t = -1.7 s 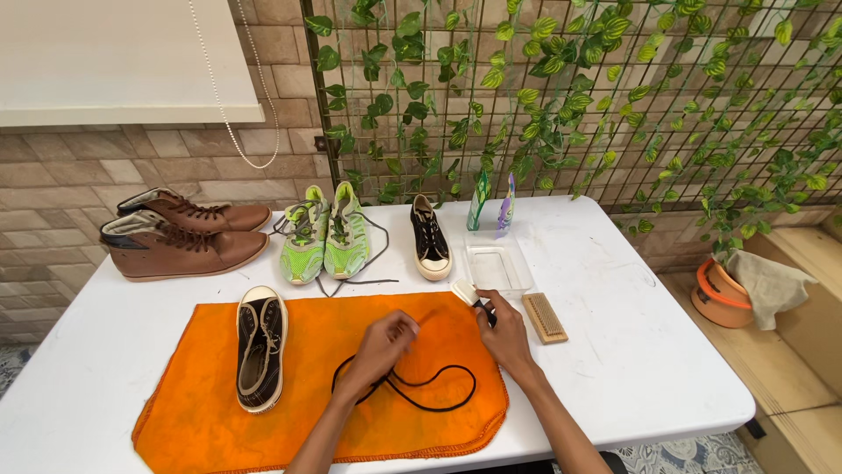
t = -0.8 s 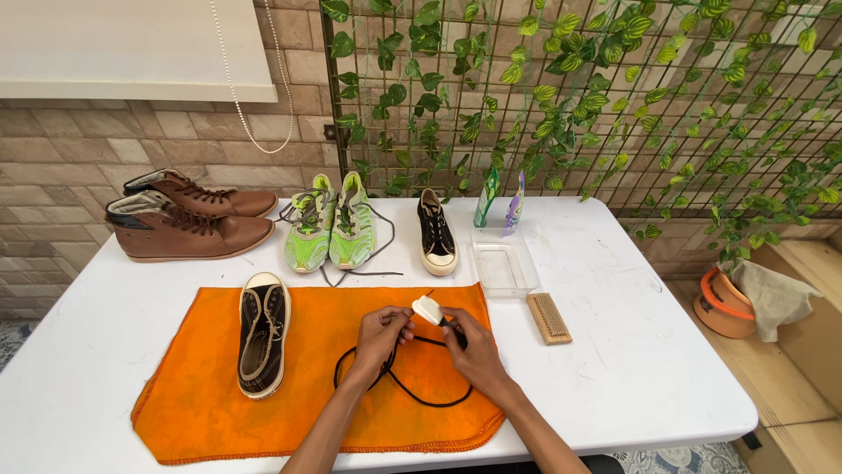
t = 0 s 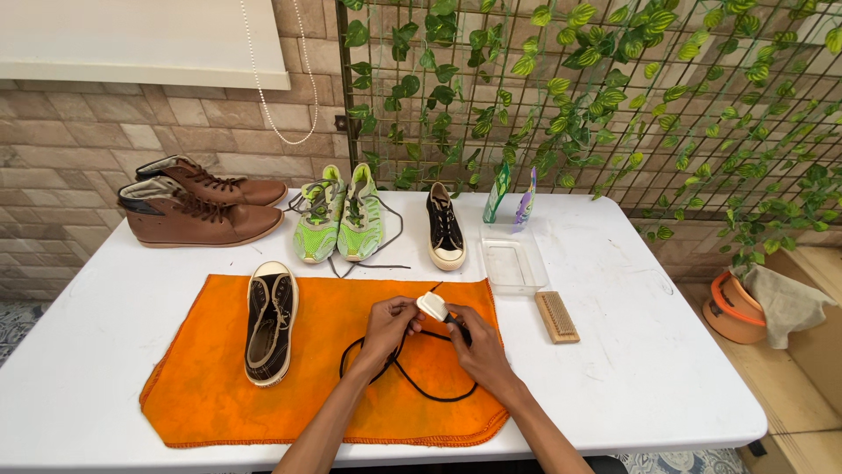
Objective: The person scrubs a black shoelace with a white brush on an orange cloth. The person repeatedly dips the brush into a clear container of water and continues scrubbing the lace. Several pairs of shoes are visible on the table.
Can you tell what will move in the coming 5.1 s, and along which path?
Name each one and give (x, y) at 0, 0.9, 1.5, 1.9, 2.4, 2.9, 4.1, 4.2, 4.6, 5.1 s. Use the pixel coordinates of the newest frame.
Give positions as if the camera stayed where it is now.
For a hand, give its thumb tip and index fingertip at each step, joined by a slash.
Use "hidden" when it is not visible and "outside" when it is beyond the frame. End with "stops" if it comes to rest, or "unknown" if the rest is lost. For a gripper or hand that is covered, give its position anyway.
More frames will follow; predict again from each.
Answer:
white brush with black handle: (439, 311) (451, 303) (445, 309) (447, 307) (454, 302) (444, 310) (453, 303) stops

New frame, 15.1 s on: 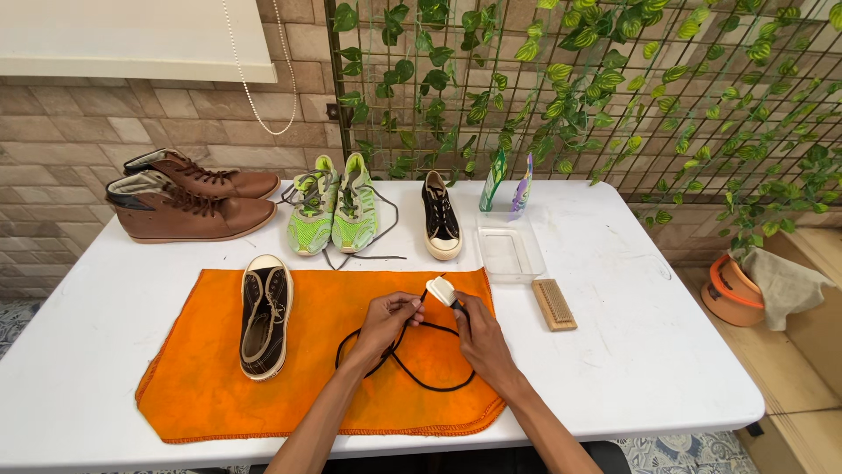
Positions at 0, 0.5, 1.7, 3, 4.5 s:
white brush with black handle: (447, 296) (442, 300) (446, 298) (474, 291) (457, 299)
left hand: (419, 301)/(425, 304) (419, 302)/(426, 303) (419, 302)/(426, 303) (442, 330)/(448, 332) (429, 308)/(433, 311)
right hand: (458, 308)/(450, 293) (454, 311)/(447, 296) (454, 311)/(447, 296) (461, 300)/(462, 310) (455, 308)/(454, 297)

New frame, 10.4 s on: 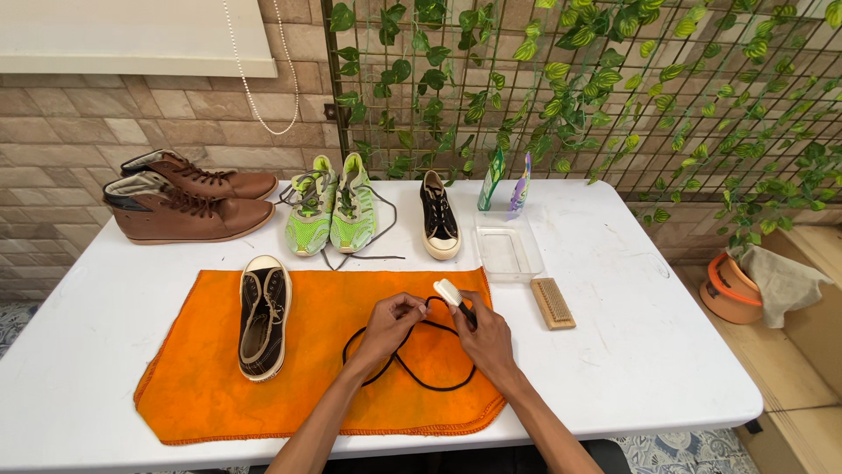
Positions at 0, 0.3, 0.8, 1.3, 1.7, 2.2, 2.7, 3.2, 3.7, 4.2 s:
white brush with black handle: (454, 299) (445, 306) (451, 300) (455, 298) (454, 300) (445, 306) (448, 303) (455, 298) (511, 263) (530, 252)
right hand: (453, 309)/(456, 299) (445, 315)/(449, 302) (450, 312)/(453, 300) (453, 311)/(456, 300) (451, 312)/(454, 301) (446, 316)/(448, 303) (447, 314)/(451, 303) (453, 311)/(459, 299) (504, 279)/(514, 268) (535, 265)/(538, 254)

